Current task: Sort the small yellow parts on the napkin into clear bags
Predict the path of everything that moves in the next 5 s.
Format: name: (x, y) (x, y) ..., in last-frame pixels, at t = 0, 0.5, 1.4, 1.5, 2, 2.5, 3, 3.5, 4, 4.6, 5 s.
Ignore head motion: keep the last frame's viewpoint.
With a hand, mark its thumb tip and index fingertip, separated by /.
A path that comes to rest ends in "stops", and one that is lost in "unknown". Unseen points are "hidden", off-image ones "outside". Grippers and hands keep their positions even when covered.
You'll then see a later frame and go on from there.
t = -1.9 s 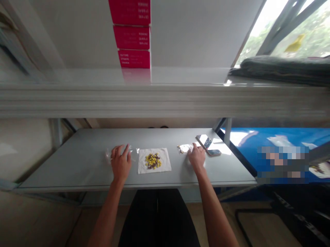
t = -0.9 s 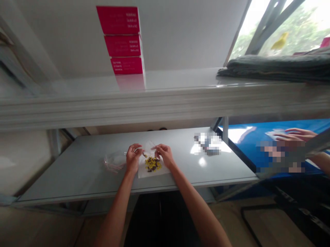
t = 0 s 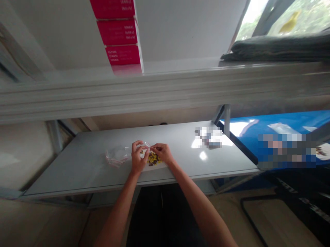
clear zip bag: (147, 149) (146, 151) (147, 150) (148, 150) (147, 151) (148, 151) (147, 147) (147, 147) (148, 149) (148, 150) (130, 148)
left hand: (148, 150)/(149, 149) (147, 148)/(147, 150) (149, 149)/(149, 151) (149, 149)/(149, 152) (147, 149)/(148, 151) (147, 150)/(147, 153) (146, 147)/(140, 141) (141, 145)/(140, 142) (143, 146)/(144, 145) (145, 147)/(142, 142) (123, 148)/(124, 144)
right hand: (151, 148)/(150, 150) (149, 149)/(151, 152) (153, 147)/(152, 150) (152, 147)/(151, 150) (150, 150)/(147, 149) (151, 151)/(150, 154) (156, 145)/(154, 146) (157, 148)/(151, 141) (155, 146)/(152, 147) (154, 145)/(152, 148) (164, 141)/(162, 143)

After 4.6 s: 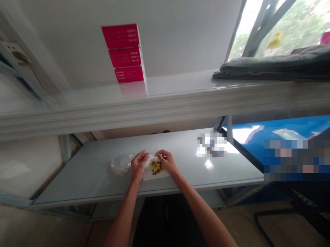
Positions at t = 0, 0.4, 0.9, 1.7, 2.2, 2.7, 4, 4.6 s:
clear zip bag: (152, 158) (134, 157) (134, 161) hidden hidden hidden hidden hidden
clear zip bag: hidden hidden hidden (129, 165) (143, 168) (144, 163) stops
left hand: (149, 155)/(145, 150) (127, 157)/(129, 152) (137, 164)/(137, 159) (120, 162)/(122, 160) (146, 167)/(142, 161) (147, 159)/(140, 151) (149, 164)/(141, 152) (148, 164)/(142, 152)
right hand: (158, 154)/(156, 156) (168, 149)/(165, 151) (169, 148)/(166, 150) (169, 149)/(166, 150) (141, 167)/(140, 172) (144, 163)/(143, 161) (172, 151)/(169, 149) (165, 162)/(162, 162)

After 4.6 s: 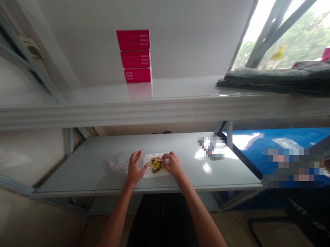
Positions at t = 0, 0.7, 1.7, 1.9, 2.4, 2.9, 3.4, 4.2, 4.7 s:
left hand: (148, 162)/(143, 150) (149, 163)/(145, 150) (149, 162)/(145, 150) (150, 163)/(146, 151) (151, 163)/(147, 152) (150, 163)/(148, 153) stops
right hand: (165, 162)/(161, 161) (164, 159)/(162, 161) (161, 161)/(162, 162) (161, 160)/(162, 162) (163, 157)/(163, 158) (164, 162)/(161, 161) (151, 160)/(149, 161) (166, 166)/(164, 167) (153, 158)/(152, 159)

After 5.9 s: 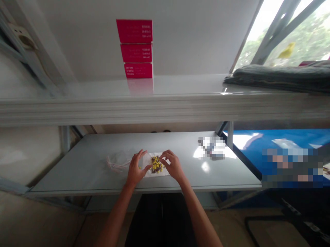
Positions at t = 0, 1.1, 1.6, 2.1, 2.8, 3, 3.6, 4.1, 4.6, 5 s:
left hand: (152, 165)/(143, 150) (154, 167)/(144, 150) (153, 165)/(142, 150) (152, 164)/(142, 150) (153, 165)/(146, 151) (153, 165)/(147, 151) (148, 160)/(146, 153) (146, 160)/(147, 152) (150, 162)/(150, 154) (147, 161)/(147, 153)
right hand: (160, 159)/(159, 160) (162, 160)/(160, 160) (160, 159)/(156, 158) (164, 164)/(161, 166) (162, 162)/(160, 163) (164, 163)/(163, 165) (153, 157)/(152, 158) (163, 159)/(160, 159) (155, 158)/(153, 159) (150, 159)/(152, 165)

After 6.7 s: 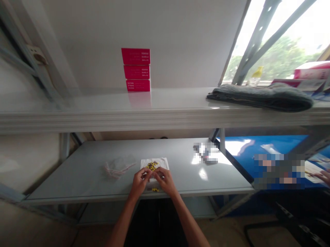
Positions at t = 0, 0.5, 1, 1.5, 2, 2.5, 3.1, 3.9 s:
clear zip bag: (154, 184) (152, 182) (152, 182) (152, 183) (152, 181) (171, 164) (177, 154) (177, 154)
clear zip bag: hidden hidden hidden hidden hidden hidden (129, 164) (143, 175)
left hand: (152, 171)/(151, 174) (151, 171)/(150, 175) (152, 172)/(152, 175) (153, 173)/(153, 175) (150, 171)/(153, 177) (144, 168)/(149, 168) (130, 165)/(131, 165) (144, 177)/(145, 175)
right hand: (153, 173)/(152, 176) (154, 172)/(154, 176) (154, 172)/(156, 178) (155, 172)/(156, 179) (155, 172)/(155, 176) (179, 164)/(179, 164) (172, 169)/(172, 167) (144, 174)/(143, 172)

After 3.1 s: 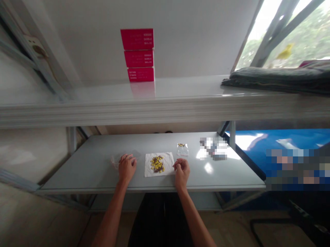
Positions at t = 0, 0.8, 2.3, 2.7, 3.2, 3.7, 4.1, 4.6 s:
clear zip bag: (133, 158) (148, 169) (149, 166) stops
left hand: (134, 159)/(136, 159) (148, 171)/(150, 170) (154, 170)/(151, 158) stops
right hand: (177, 164)/(177, 161) (149, 168)/(147, 166) (161, 167)/(158, 168) (161, 166)/(159, 167) (153, 165)/(150, 164) (168, 164)/(163, 164) (166, 163)/(164, 164) (152, 161)/(150, 164)

